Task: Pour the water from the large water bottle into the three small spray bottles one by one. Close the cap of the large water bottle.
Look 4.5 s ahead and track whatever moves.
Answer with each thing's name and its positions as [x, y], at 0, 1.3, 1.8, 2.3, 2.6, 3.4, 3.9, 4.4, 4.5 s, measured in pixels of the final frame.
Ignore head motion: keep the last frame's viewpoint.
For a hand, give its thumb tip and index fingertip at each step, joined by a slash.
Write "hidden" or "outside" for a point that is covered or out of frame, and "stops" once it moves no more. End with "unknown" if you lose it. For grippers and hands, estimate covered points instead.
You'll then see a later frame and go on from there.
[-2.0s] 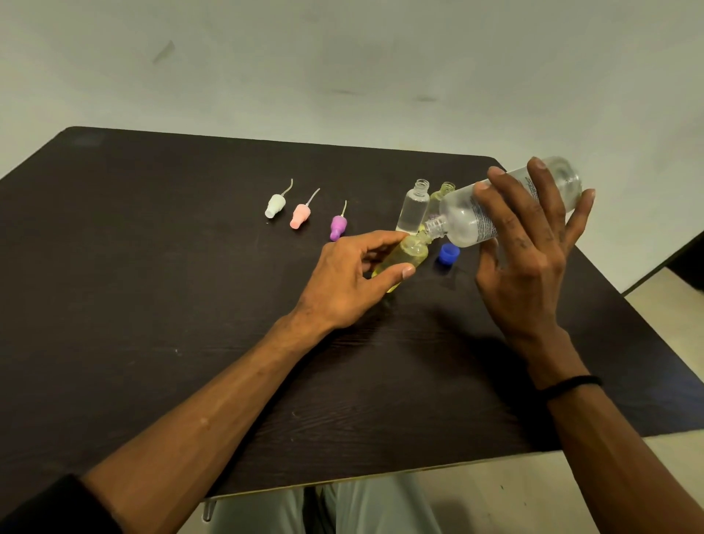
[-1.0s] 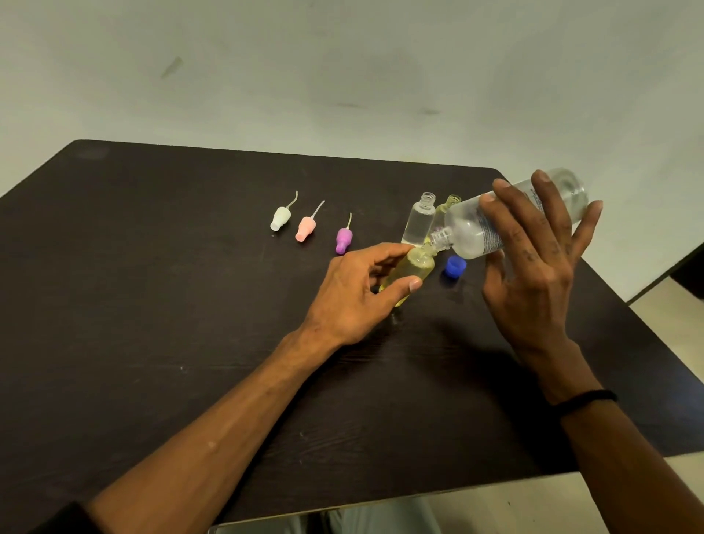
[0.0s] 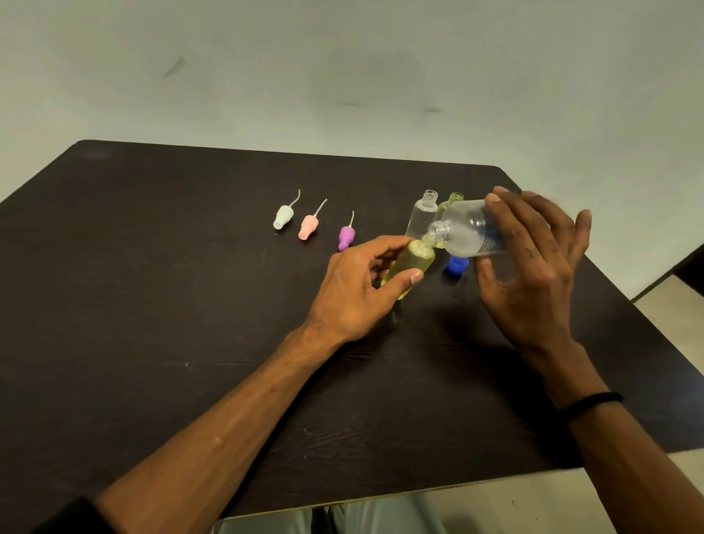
large clear water bottle with blue label: [495, 226] [511, 228] [513, 229] [521, 231] [532, 233] [524, 236] [516, 240] stops
blue bottle cap: [458, 265] [458, 265] [458, 265] [458, 265] [462, 263] [493, 168] [532, 165] [535, 172] [538, 173]
small plain yellow spray bottle: [410, 265] [398, 221] stops
left hand: [415, 271]/[411, 238] [403, 226]/[393, 199] [398, 222]/[388, 192] [442, 251]/[444, 221] [454, 273]/[476, 245] [509, 163]/[502, 155] [526, 154]/[526, 148] [532, 163]/[517, 161] [535, 164]/[523, 162]
right hand: [487, 253]/[500, 197] [484, 236]/[534, 199] [488, 235]/[538, 201] [496, 233]/[543, 203] [508, 230]/[556, 206] [501, 238]/[546, 208] [490, 245]/[537, 211] stops

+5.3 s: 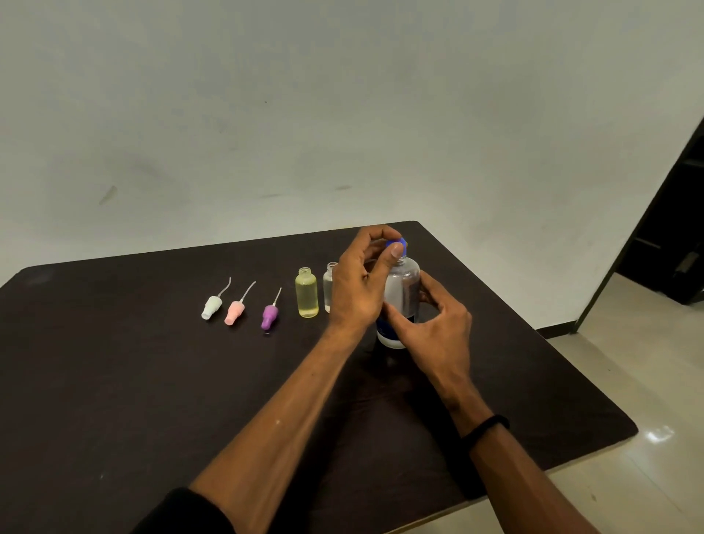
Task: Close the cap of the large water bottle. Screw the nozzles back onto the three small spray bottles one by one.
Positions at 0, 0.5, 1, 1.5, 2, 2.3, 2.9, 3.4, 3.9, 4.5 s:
large clear water bottle with blue label: [399, 299] [401, 298] [405, 297] [419, 289] stops
blue bottle cap: [397, 248] [396, 249] [405, 248] [424, 243] stops
purple spray nozzle: [269, 316] [269, 316] [269, 316] [269, 316] [269, 316] [269, 316] [269, 316] [266, 313] [258, 309] [311, 287]
left hand: [395, 243]/[394, 236] [409, 248]/[396, 240] [412, 254]/[411, 237] [432, 266]/[422, 230] [434, 277]/[424, 233] [431, 280]/[419, 227] [283, 300]/[269, 287] [274, 308]/[260, 329] [263, 311]/[267, 318] [300, 317]/[286, 302]
right hand: [380, 303]/[414, 266] [380, 301]/[417, 266] [383, 300]/[421, 265] [401, 289]/[435, 261] [404, 294]/[437, 263] [400, 300]/[446, 261] [349, 343]/[368, 320] [296, 331]/[288, 319] [276, 314]/[287, 305] [305, 290]/[313, 277]

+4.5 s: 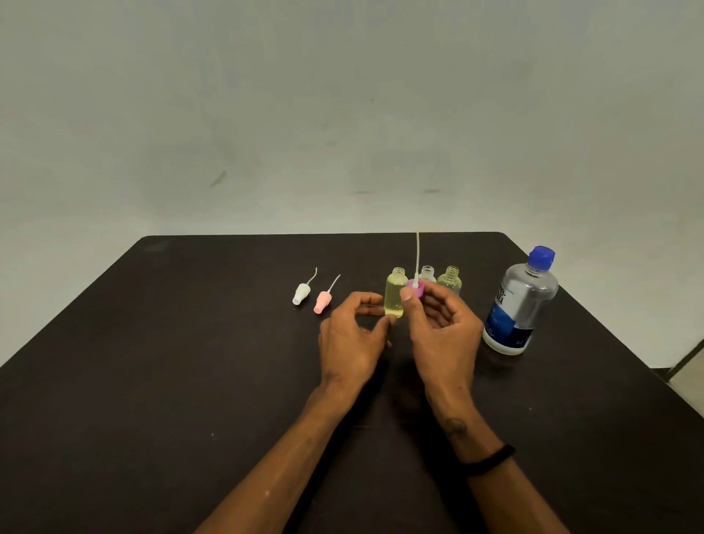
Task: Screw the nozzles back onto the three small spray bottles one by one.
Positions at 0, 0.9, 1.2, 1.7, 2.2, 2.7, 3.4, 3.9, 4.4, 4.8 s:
small plain yellow spray bottle: [395, 293] [372, 298] [340, 301] [348, 308] [380, 324] [384, 331] [389, 331] [392, 335] [389, 333] [392, 338]
purple spray nozzle: [415, 288] [425, 289] [408, 295] [404, 299] [403, 286] [400, 289] stops
left hand: [393, 317]/[381, 300] [386, 303]/[371, 283] [352, 309]/[335, 284] [361, 318]/[346, 288] [393, 337]/[382, 305] [394, 339]/[386, 307] [393, 336]/[390, 308] [392, 338]/[393, 315] [385, 337]/[393, 322] [390, 337]/[399, 325]
right hand: [408, 291]/[416, 279] [415, 291]/[429, 276] [397, 299]/[405, 282] [391, 302]/[400, 285] [398, 294]/[415, 267] [398, 296]/[405, 276] [412, 287]/[410, 271] [397, 303]/[400, 282] [417, 288]/[394, 279] [409, 297]/[397, 284]

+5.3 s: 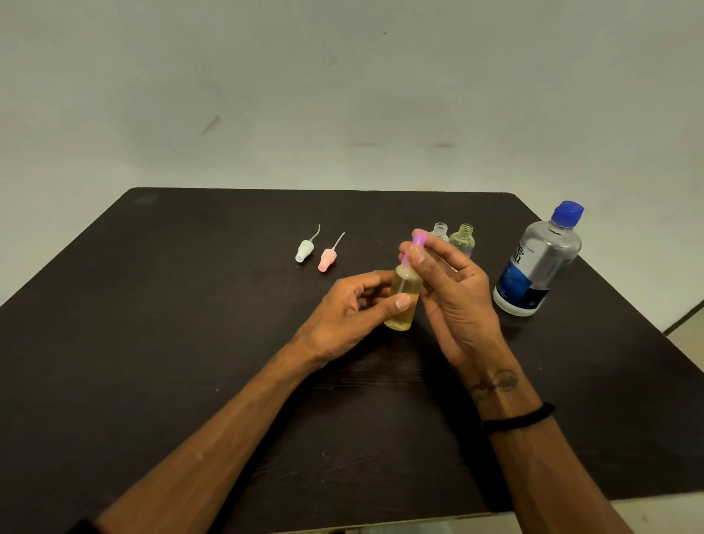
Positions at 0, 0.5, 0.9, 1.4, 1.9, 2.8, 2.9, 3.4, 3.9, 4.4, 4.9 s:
small plain yellow spray bottle: [403, 297] [402, 297] [400, 296] [405, 306] [401, 303] [290, 246] [280, 247] stops
small clear spray bottle: [439, 233] [439, 233] [439, 233] [439, 233] [439, 233] [439, 233] [439, 233] [439, 233] [435, 238] [431, 242] [367, 250]
purple spray nozzle: [415, 246] [410, 247] [411, 246] [416, 251] [413, 252] [298, 212] [287, 216] [272, 215] stops
pink spray nozzle: [327, 259] [327, 259] [327, 259] [327, 259] [327, 259] [327, 259] [322, 260] [345, 262] [439, 228] [459, 222] [442, 230]
left hand: [401, 299]/[408, 280] [399, 295]/[409, 284] [404, 297]/[405, 277] [399, 301]/[426, 301] [404, 302]/[412, 292] [307, 246]/[288, 228] [297, 247]/[277, 231] [294, 239]/[250, 236] [422, 273]/[402, 246] [440, 252]/[428, 239] [378, 260]/[361, 238]
right hand: [419, 251]/[415, 233] [425, 253]/[408, 235] [419, 259]/[415, 239] [425, 254]/[396, 241] [418, 257]/[403, 246] [340, 236]/[330, 243] [321, 239]/[322, 245] [342, 264]/[344, 253] [431, 230]/[450, 205] [451, 223]/[471, 206] [433, 233]/[440, 217]

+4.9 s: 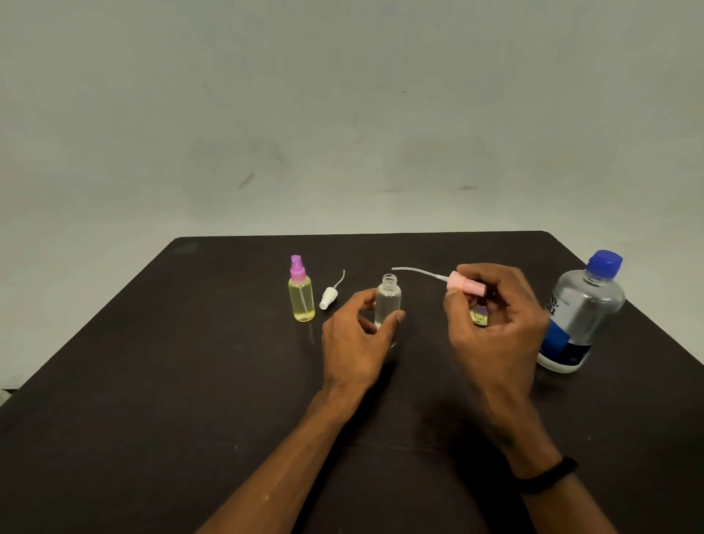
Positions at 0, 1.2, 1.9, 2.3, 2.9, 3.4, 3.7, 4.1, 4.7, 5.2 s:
small clear spray bottle: [387, 305] [423, 319] [428, 330] [432, 329] [434, 329] [435, 329] [436, 329] [435, 328] [438, 331] [439, 332]
pink spray nozzle: [465, 285] [445, 276] [433, 287] [434, 287] [436, 287] [434, 283] [435, 284] [434, 283] [438, 285] [438, 287]
left hand: [401, 312]/[383, 289] [436, 330]/[420, 298] [438, 334]/[424, 303] [438, 333]/[429, 307] [441, 331]/[434, 310] [438, 331]/[436, 313] [441, 331]/[438, 313] [438, 331]/[438, 312] [442, 332]/[443, 315] [440, 334]/[443, 317]
right hand: [455, 288]/[462, 272] [441, 281]/[452, 263] [425, 294]/[440, 282] [457, 274]/[449, 260] [447, 280]/[446, 268] [449, 291]/[439, 278] [446, 289]/[442, 272] [453, 294]/[434, 279] [461, 282]/[437, 276] [453, 283]/[441, 272]

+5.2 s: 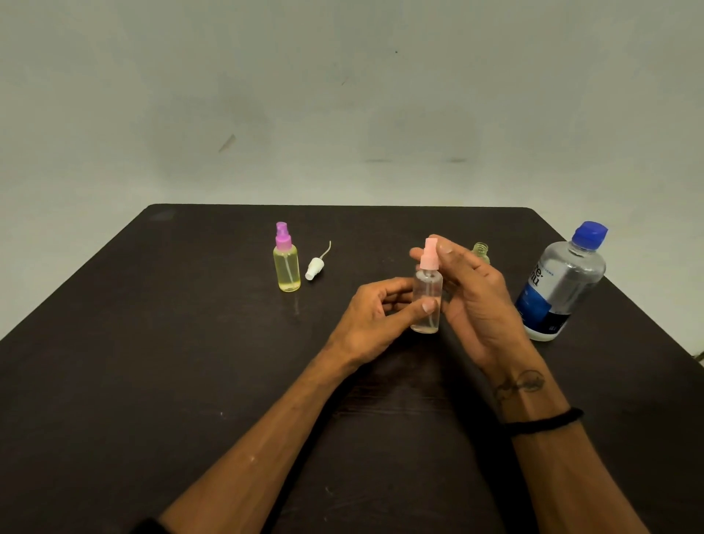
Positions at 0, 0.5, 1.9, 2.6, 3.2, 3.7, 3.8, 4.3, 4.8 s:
small clear spray bottle: [427, 301] [422, 298] [264, 283] stops
small yellow spray bottle with purple label: [480, 254] [480, 254] [480, 254] [465, 259] [452, 263] [377, 284] [377, 285] [385, 290] [382, 297]
pink spray nozzle: [430, 253] [420, 252] [257, 249] stops
white spray nozzle: [315, 268] [315, 268] [343, 269] [474, 227] [504, 227] [465, 232] [462, 232] [419, 248] [405, 259]
left hand: [428, 302]/[430, 286] [424, 300]/[423, 284] [274, 287]/[241, 267] [450, 275]/[446, 296] [460, 271]/[447, 254] [392, 294]/[377, 265] [393, 295]/[377, 266] [402, 303]/[388, 269] [404, 305]/[388, 272]
right hand: [443, 251]/[431, 241] [434, 258]/[425, 246] [345, 270]/[346, 264] [475, 242]/[467, 220] [500, 238]/[489, 225] [460, 243]/[470, 227] [456, 246]/[467, 229] [421, 260]/[426, 237] [405, 272]/[411, 250]

